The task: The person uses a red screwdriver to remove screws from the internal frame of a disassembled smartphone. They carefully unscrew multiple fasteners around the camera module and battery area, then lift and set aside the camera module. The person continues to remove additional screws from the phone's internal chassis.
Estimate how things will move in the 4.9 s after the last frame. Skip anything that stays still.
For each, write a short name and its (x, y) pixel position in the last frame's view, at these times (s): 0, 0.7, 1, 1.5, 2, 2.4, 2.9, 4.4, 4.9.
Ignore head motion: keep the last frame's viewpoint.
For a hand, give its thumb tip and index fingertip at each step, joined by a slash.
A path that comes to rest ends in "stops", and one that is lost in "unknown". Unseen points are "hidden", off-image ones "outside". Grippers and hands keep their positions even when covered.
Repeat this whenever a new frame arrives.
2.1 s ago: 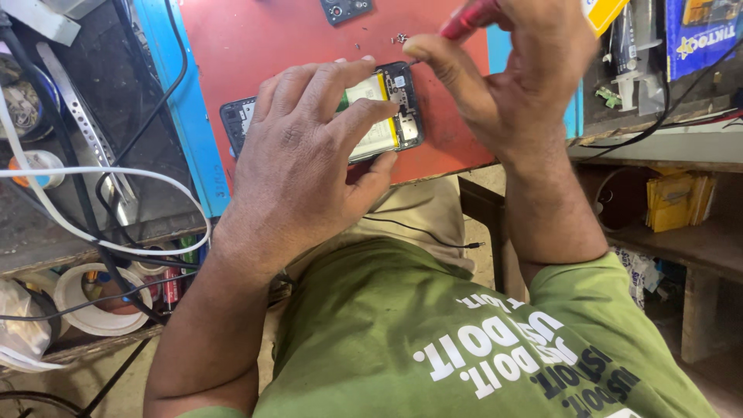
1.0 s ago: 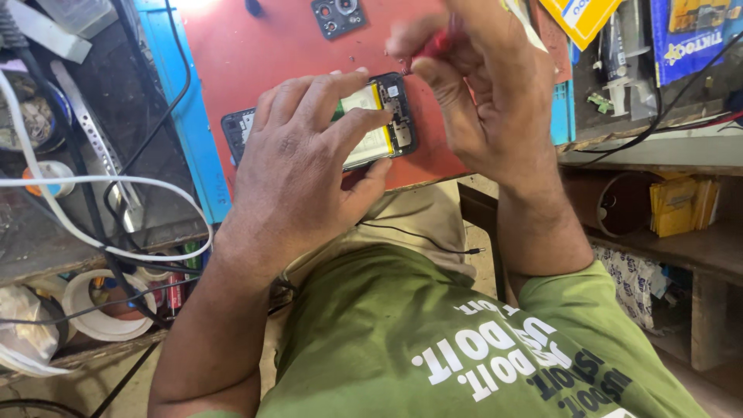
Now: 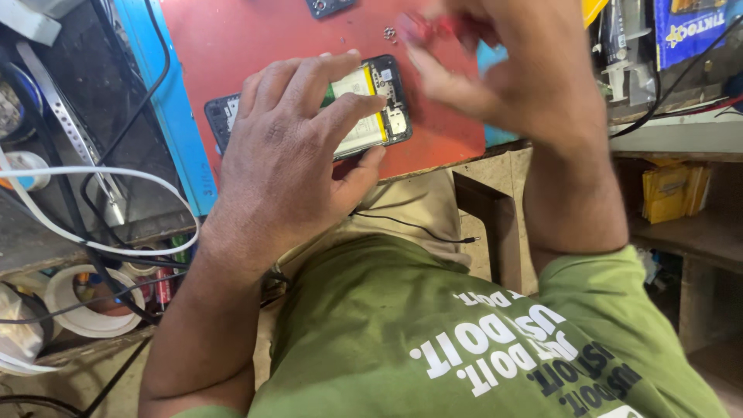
red screwdriver: (439, 27) (411, 150) (412, 155) (510, 99) (485, 124) (484, 117) (484, 119) (457, 137) (476, 178)
opened smartphone with exposed battery: (311, 110) (295, 116) (295, 123) (319, 114) (328, 109) (326, 106) (325, 109) (328, 131) (342, 156)
left hand: (375, 150)/(376, 103) (357, 153)/(353, 108) (359, 156)/(354, 114) (377, 148)/(376, 105) (384, 143)/(384, 100) (386, 142)/(383, 99) (384, 142)/(381, 99) (385, 168)/(383, 128) (401, 190)/(394, 155)
right hand: (407, 51)/(420, 6) (408, 145)/(388, 117) (406, 144)/(389, 118) (482, 102)/(550, 45) (453, 128)/(541, 98) (452, 127)/(543, 89) (448, 131)/(543, 89) (433, 152)/(478, 114) (460, 179)/(499, 143)

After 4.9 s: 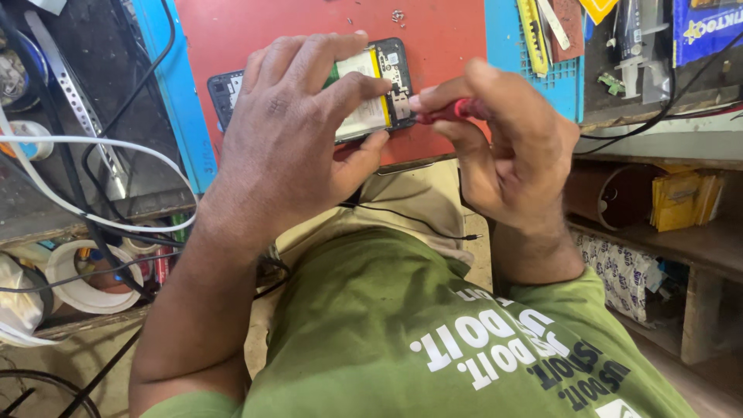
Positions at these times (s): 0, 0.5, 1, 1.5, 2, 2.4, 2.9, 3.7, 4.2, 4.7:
red screwdriver: (453, 111) (604, 177) (569, 267) (609, 140) (605, 107) (521, 47) (460, 7) (481, 33) outside (542, 22)
opened smartphone with exposed battery: (313, 95) (408, 179) (460, 212) (495, 185) (445, 160) (427, 131) (402, 116) (374, 99) (371, 89) (375, 87)
left hand: (378, 139)/(370, 97) (413, 229)/(411, 136) (468, 215)/(451, 179) (458, 261)/(428, 196) (476, 206)/(474, 116) (470, 175)/(452, 85) (446, 164)/(423, 61) (423, 149)/(384, 78) (422, 141)/(382, 77) (420, 144)/(406, 32)
right hand: (439, 121)/(475, 58) (597, 196)/(629, 144) (541, 266)/(555, 229) (557, 164)/(556, 123) (575, 105)/(569, 104) (514, 32)/(499, 10) (428, 34)/outside (444, 46)/(447, 10) outside (481, 53)/outside

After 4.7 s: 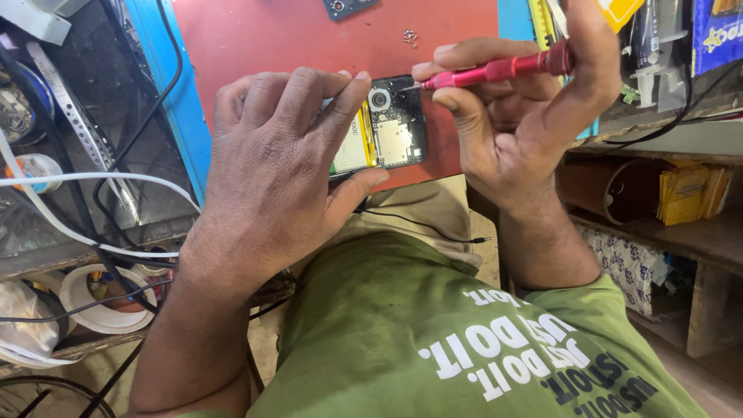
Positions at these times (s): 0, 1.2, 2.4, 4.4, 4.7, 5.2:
red screwdriver: (493, 72) (475, 65) (420, 42) hidden (490, 103) (503, 125)
opened smartphone with exposed battery: (337, 130) (339, 126) (324, 128) (329, 145) stops
black camera module cover: (348, 7) (348, 7) (348, 7) hidden (410, 93) (413, 136)
left hand: (385, 182)/(364, 77) (387, 174)/(367, 67) (371, 176)/(346, 77) (377, 211)/(316, 104) (395, 160)/(389, 127) (414, 164)/(406, 157)
right hand: (440, 94)/(569, 28) (429, 84)/(530, 27) (413, 62)/outside unknown

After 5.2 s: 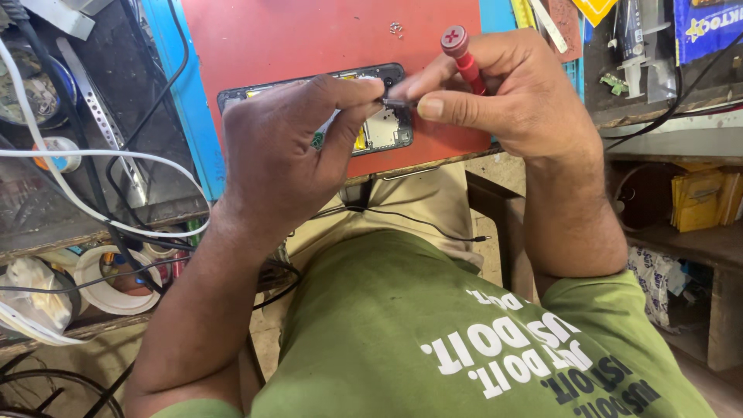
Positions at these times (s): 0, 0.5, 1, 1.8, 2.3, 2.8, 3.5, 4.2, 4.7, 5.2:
red screwdriver: (468, 67) (480, 58) outside outside outside outside (349, 1) outside outside outside
opened smartphone with exposed battery: (316, 116) (316, 116) (304, 103) (307, 100) (310, 97) (311, 95) (311, 103) (310, 106) (313, 105) (311, 99)
black camera module cover: (395, 103) (433, 50) (400, 30) stops
left hand: (375, 100)/(366, 92) (334, 109)/(311, 36) (331, 131)/(297, 26) (331, 123)/(293, 15) (333, 121)/(287, 17) (334, 121)/(288, 14) (333, 130)/(291, 51) (333, 139)/(287, 91) (330, 134)/(288, 88) (333, 122)/(299, 54)
right hand: (427, 109)/(419, 93) (454, 76)/(456, 43) outside outside (364, 19)/outside (368, 19)/outside (342, 32)/outside (338, 31)/outside outside outside

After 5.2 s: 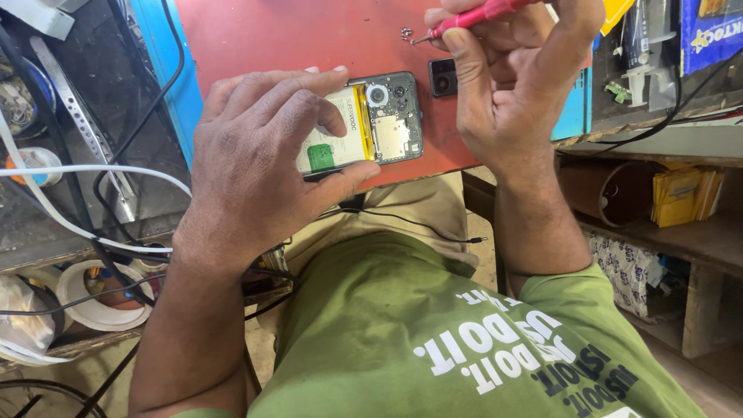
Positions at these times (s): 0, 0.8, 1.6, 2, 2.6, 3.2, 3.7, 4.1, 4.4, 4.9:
red screwdriver: (482, 14) (513, 71) (509, 77) (524, 96) (422, 119) (437, 120) (438, 114) (441, 81) (422, 86) (473, 78)
opened smartphone with exposed battery: (330, 125) (328, 125) (328, 123) (328, 131) (324, 127) (322, 121) (320, 121) (316, 115) stops
left hand: (369, 167)/(340, 102) (367, 165)/(337, 109) (367, 165)/(331, 114) (365, 173)/(329, 131) (365, 170)/(327, 129) (360, 163)/(327, 116) (359, 164)/(325, 112) (356, 159)/(316, 118) (356, 158)/(316, 116) (363, 155)/(323, 99)
right hand: (457, 32)/outside (471, 81)/(597, 19) (466, 88)/(580, 32) (475, 102)/(578, 33) (406, 125)/(431, 77) (417, 116)/(457, 68) (412, 116)/(448, 83) (409, 97)/(446, 52) (402, 98)/(434, 49) (436, 93)/(492, 48)

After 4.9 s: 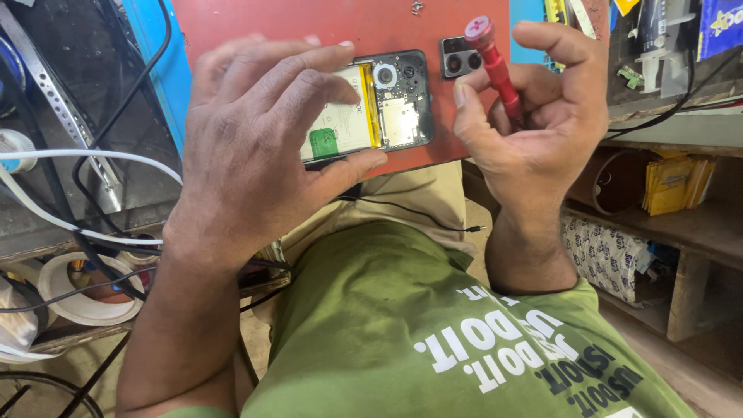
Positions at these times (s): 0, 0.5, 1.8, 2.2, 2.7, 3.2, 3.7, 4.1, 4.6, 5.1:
red screwdriver: (499, 75) (444, 246) (403, 116) (419, 115) (546, 89) (506, 103) (504, 99) (510, 100) (501, 92) (446, 76)
opened smartphone with exposed battery: (332, 109) (347, 129) (340, 126) (330, 121) (332, 113) (360, 98) (358, 95) (361, 94) (359, 95) (347, 111)
left hand: (382, 156)/(344, 97) (402, 228)/(405, 170) (373, 172)/(333, 107) (365, 176)/(330, 107) (381, 170)/(378, 112) (382, 162)/(384, 106) (382, 161)/(381, 105) (384, 164)/(387, 107) (382, 165)/(388, 106) (380, 176)/(381, 134)
right hand: (458, 90)/(523, 44) (424, 198)/(478, 187) (410, 118)/(415, 84) (416, 108)/(414, 78) (520, 91)/(572, 35) (455, 113)/(591, 65) (452, 108)/(589, 64) (458, 107)/(590, 62) (444, 104)/(585, 44) (417, 104)/(460, 3)

